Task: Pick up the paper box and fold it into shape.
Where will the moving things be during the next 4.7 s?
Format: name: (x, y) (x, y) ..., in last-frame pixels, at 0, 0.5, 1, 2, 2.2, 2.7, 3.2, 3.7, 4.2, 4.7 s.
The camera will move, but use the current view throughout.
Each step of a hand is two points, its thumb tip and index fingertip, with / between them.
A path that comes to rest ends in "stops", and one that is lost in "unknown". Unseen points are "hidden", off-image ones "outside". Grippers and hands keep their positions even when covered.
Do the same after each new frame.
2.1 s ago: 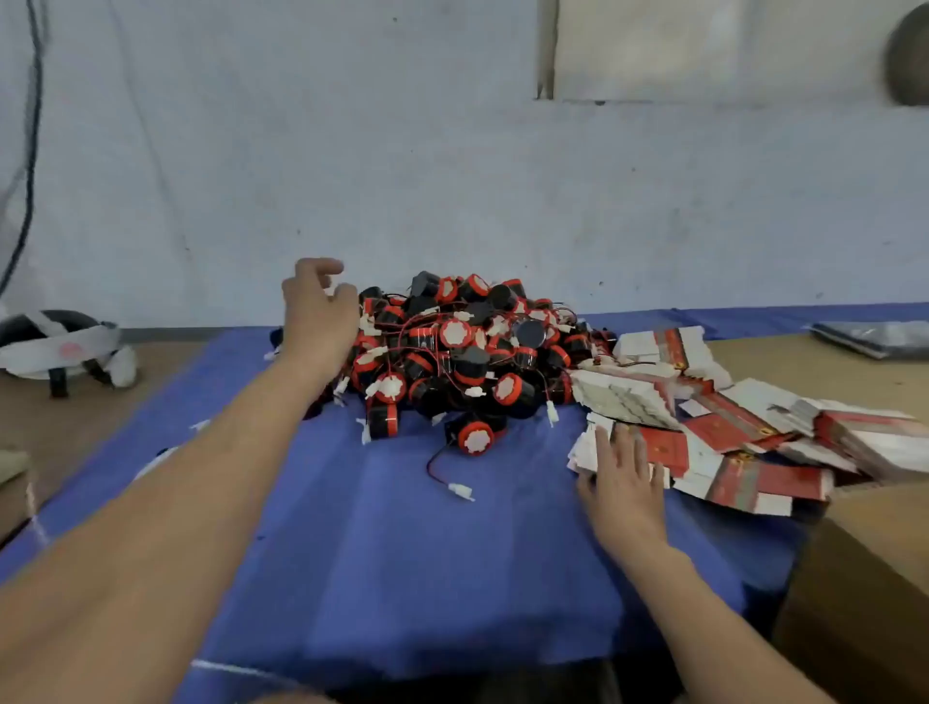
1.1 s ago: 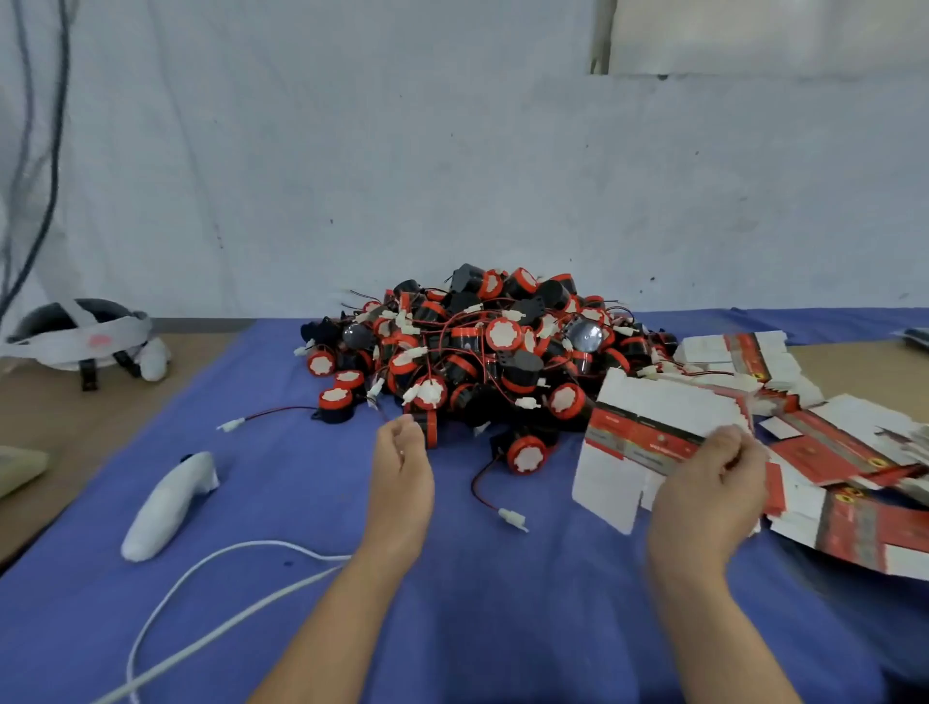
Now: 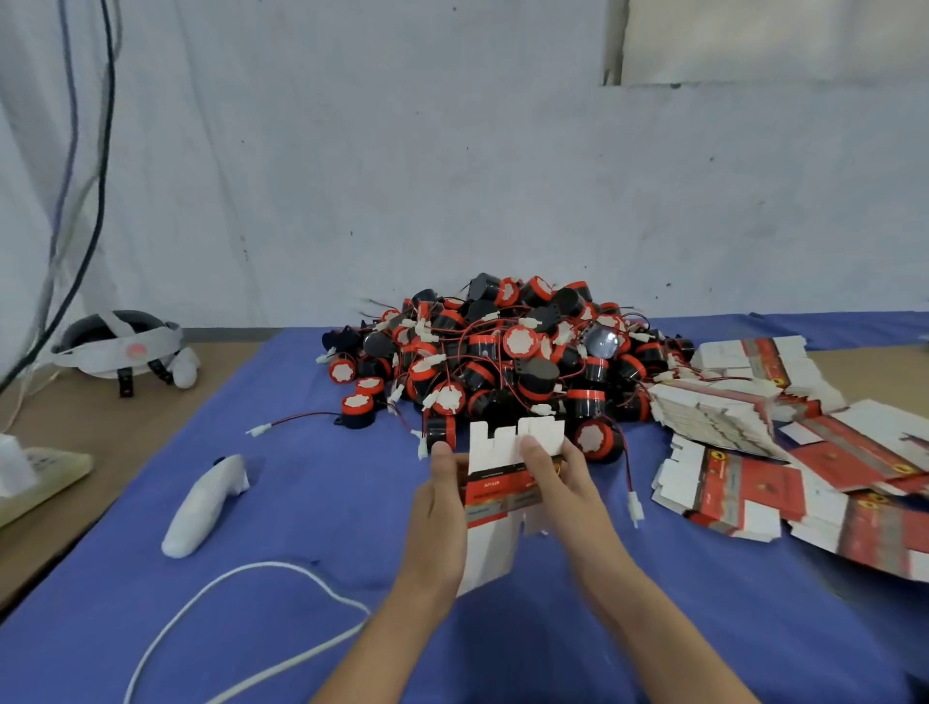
red and white paper box: (507, 496) (525, 503) (584, 524) (578, 496) (592, 505) (542, 494) (531, 486) (529, 457) (521, 465) (507, 502)
left hand: (443, 445)/(507, 461) (472, 451)/(530, 455) (504, 469)/(559, 480) (517, 425)/(561, 450) (534, 435)/(583, 468) (526, 436)/(548, 454) (523, 444)/(527, 422) (525, 421)/(542, 413) (514, 437)/(516, 409) (500, 480)/(509, 460)
right hand: (528, 441)/(525, 431) (544, 449)/(538, 447) (614, 478)/(592, 465) (640, 431)/(563, 444) (586, 490)/(596, 518) (597, 457)/(585, 465) (547, 453)/(547, 414) (556, 431)/(545, 399) (550, 444)/(520, 445) (519, 481)/(504, 435)

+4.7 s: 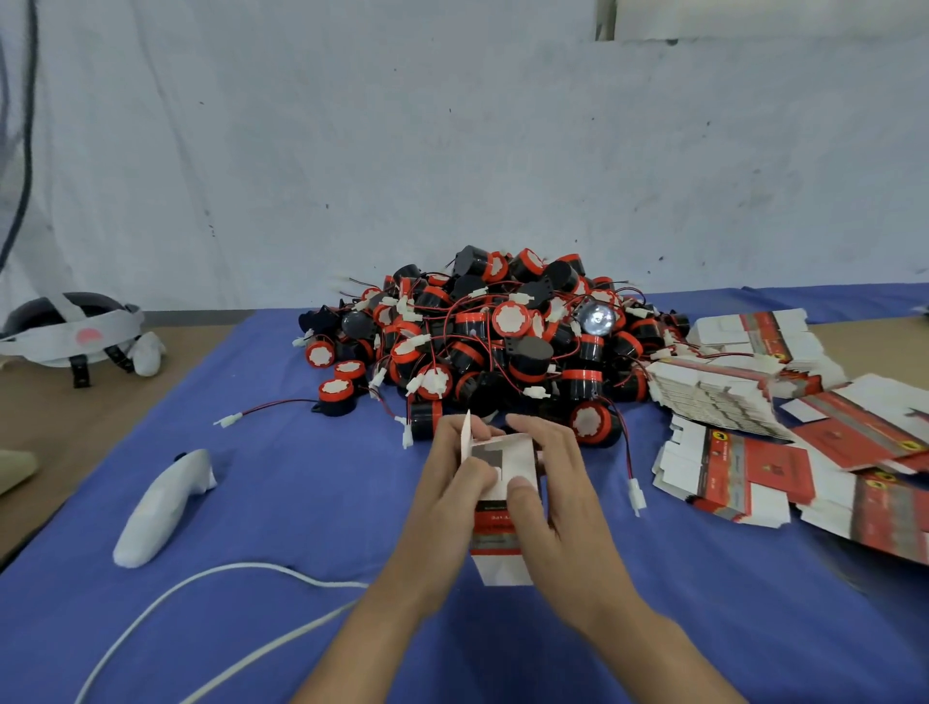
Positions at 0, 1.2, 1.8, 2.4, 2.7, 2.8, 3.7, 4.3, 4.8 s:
red and white paper box: (501, 501) (529, 475) (540, 479) (535, 485) (529, 488) (530, 485) (538, 461) (537, 448) (511, 446)
left hand: (493, 475)/(502, 452) (477, 405)/(526, 397) (512, 427)/(538, 432) (534, 458)/(532, 440) (535, 465)/(529, 439) (535, 459)/(530, 435) (526, 435)/(545, 434) (504, 423)/(526, 413) (504, 511)/(534, 500)
right hand: (515, 476)/(496, 424) (537, 463)/(526, 435) (515, 488)/(527, 434) (493, 523)/(510, 426) (483, 528)/(500, 436) (488, 523)/(503, 430) (551, 450)/(546, 392) (511, 478)/(565, 384) (521, 504)/(534, 444)

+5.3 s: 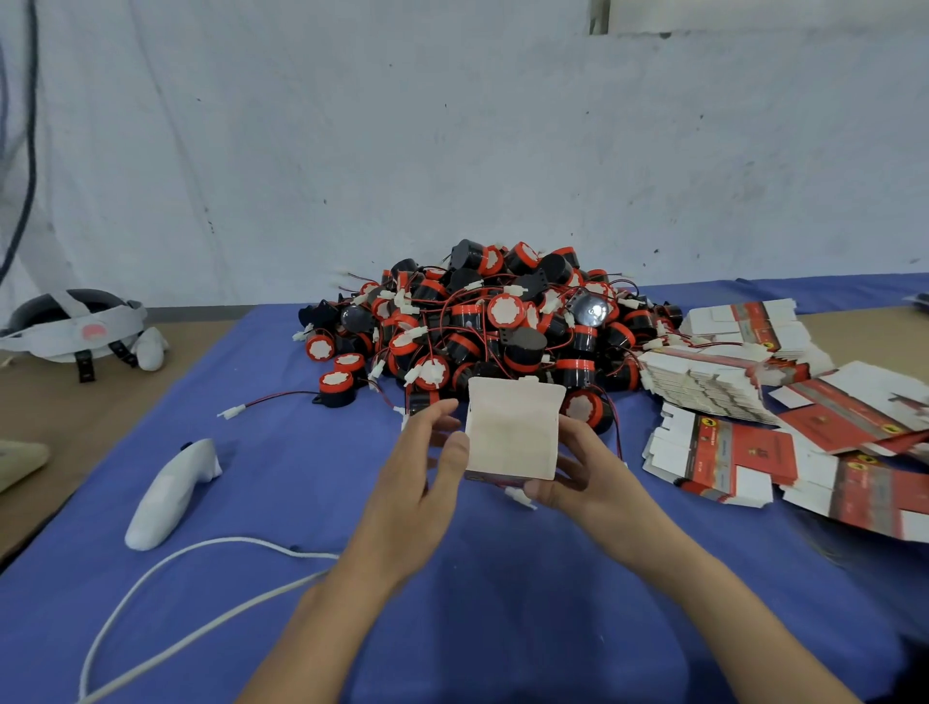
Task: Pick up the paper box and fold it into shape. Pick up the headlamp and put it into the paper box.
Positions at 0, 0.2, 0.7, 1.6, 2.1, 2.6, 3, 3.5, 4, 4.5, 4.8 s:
red and white paper box: (514, 435) (507, 438) (485, 471) (486, 501) stops
red and black headlamp: hidden hidden (536, 429) (536, 429) (538, 424) (530, 371) (517, 391) (527, 406) (501, 406) (492, 415) (496, 418)
left hand: (461, 436)/(462, 403) (454, 440)/(463, 407) (440, 433)/(465, 410) (366, 417)/(390, 413) (310, 424)/(334, 417) (401, 381)/(419, 375) (456, 382)/(453, 351) (494, 376)/(492, 371) (477, 374)/(483, 378) (469, 382)/(478, 387) (466, 378)/(469, 387)
right hand: (527, 490)/(531, 424) (524, 489)/(527, 420) (499, 504)/(494, 458) (529, 430)/(545, 395) (515, 431)/(543, 425) (553, 355)/(544, 351) (512, 392)/(533, 346) (508, 423)/(534, 349) (477, 421)/(513, 378) (481, 428)/(495, 375) (496, 415)/(494, 375)

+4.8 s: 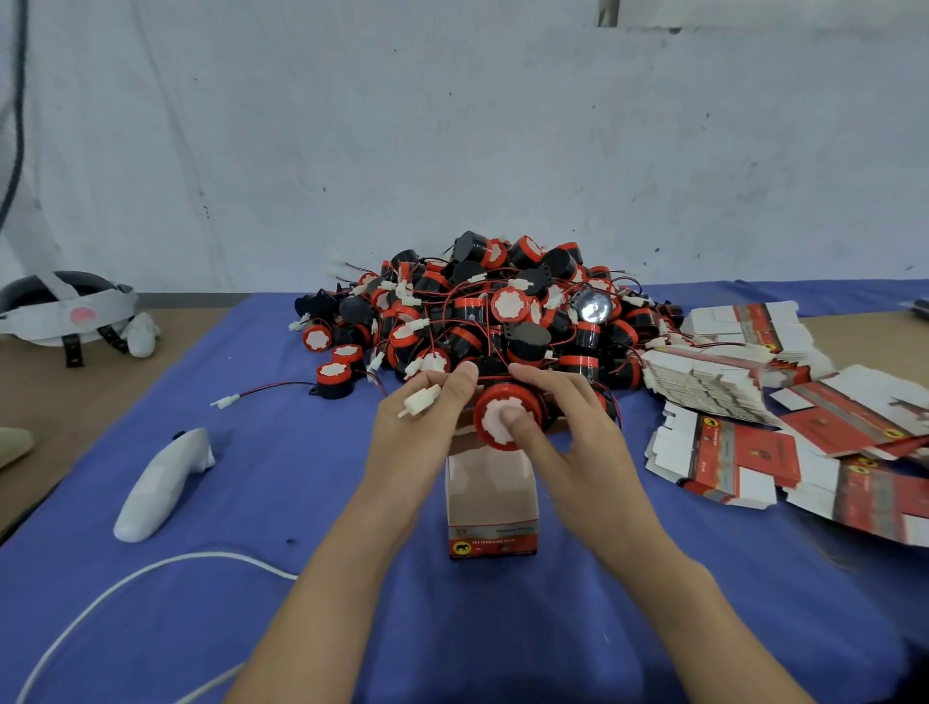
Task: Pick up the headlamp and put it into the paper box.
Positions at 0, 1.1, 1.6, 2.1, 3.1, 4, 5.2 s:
red and white paper box: (491, 501) (491, 501) (495, 475) (488, 437) (481, 464) (483, 471) (487, 471)
red and black headlamp: (507, 414) (495, 392) (478, 426) (473, 427) (478, 476) stops
left hand: (473, 372)/(475, 381) (473, 388)/(468, 393) (451, 415)/(453, 413) (443, 417)/(448, 424) (440, 470)/(446, 479) (445, 477)/(463, 448) (444, 470)/(462, 448)
right hand: (506, 410)/(504, 369) (558, 393)/(562, 339) (485, 506)/(516, 446) (467, 485)/(516, 422) (482, 503)/(525, 405) (484, 502)/(489, 462) (482, 508)/(491, 468)

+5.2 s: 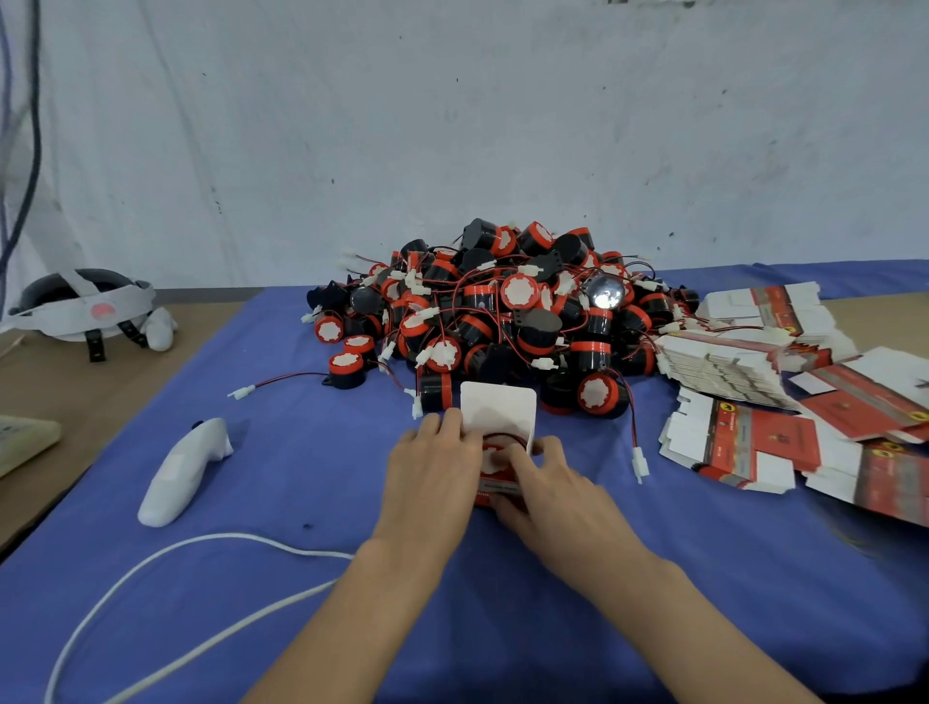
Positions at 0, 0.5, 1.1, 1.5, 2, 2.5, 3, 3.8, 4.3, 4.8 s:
left hand: (456, 456)/(473, 434) (454, 439)/(472, 401) (450, 451)/(475, 402) (436, 458)/(448, 445) (444, 472)/(456, 446) (445, 460)/(451, 456) (483, 447)/(482, 445) (450, 425)/(465, 415) (457, 429)/(485, 424) (462, 449)/(463, 431)
right hand: (495, 493)/(503, 454) (493, 493)/(502, 454) (494, 492)/(501, 452) (495, 492)/(502, 452) (498, 492)/(498, 446) (491, 490)/(505, 435) (483, 483)/(502, 444) (530, 435)/(518, 396) (526, 436)/(517, 442) (517, 436)/(527, 435)

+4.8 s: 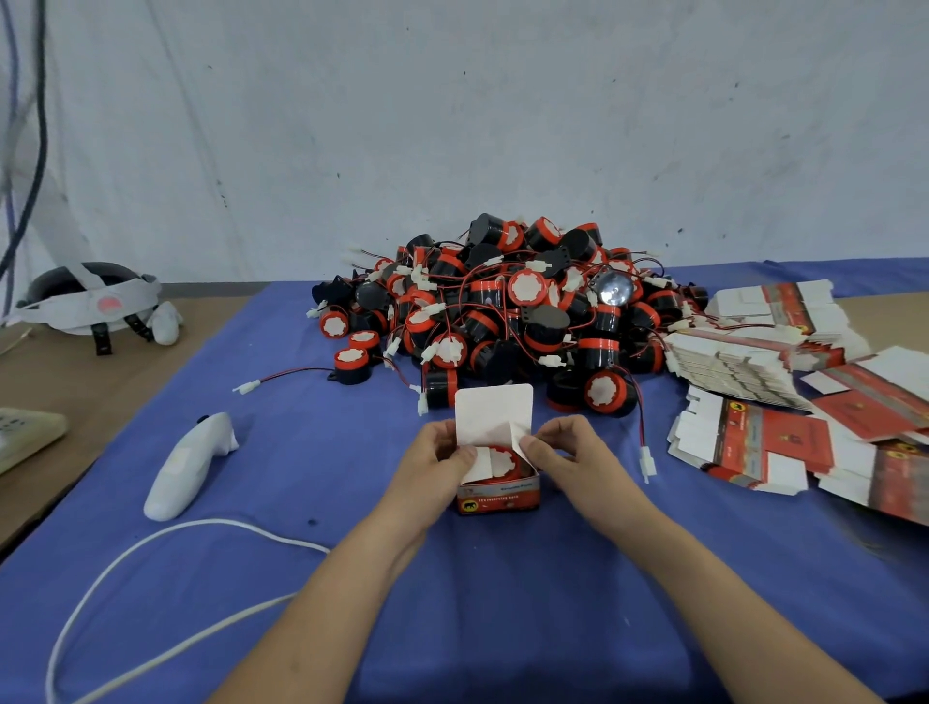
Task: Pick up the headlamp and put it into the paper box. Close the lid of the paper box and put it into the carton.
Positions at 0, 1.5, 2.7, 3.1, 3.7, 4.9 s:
red and white paper box: (496, 464) (497, 483) (493, 487) (492, 487) (496, 490) (501, 487)
left hand: (469, 446)/(469, 428) (464, 460)/(493, 459) (494, 508)/(497, 484) (490, 502)/(494, 487) (479, 471)/(500, 453) (489, 498)/(507, 465)
right hand: (524, 434)/(535, 433) (519, 461)/(506, 444) (509, 484)/(482, 456) (510, 499)/(488, 449) (515, 475)/(490, 445) (518, 507)/(497, 464)

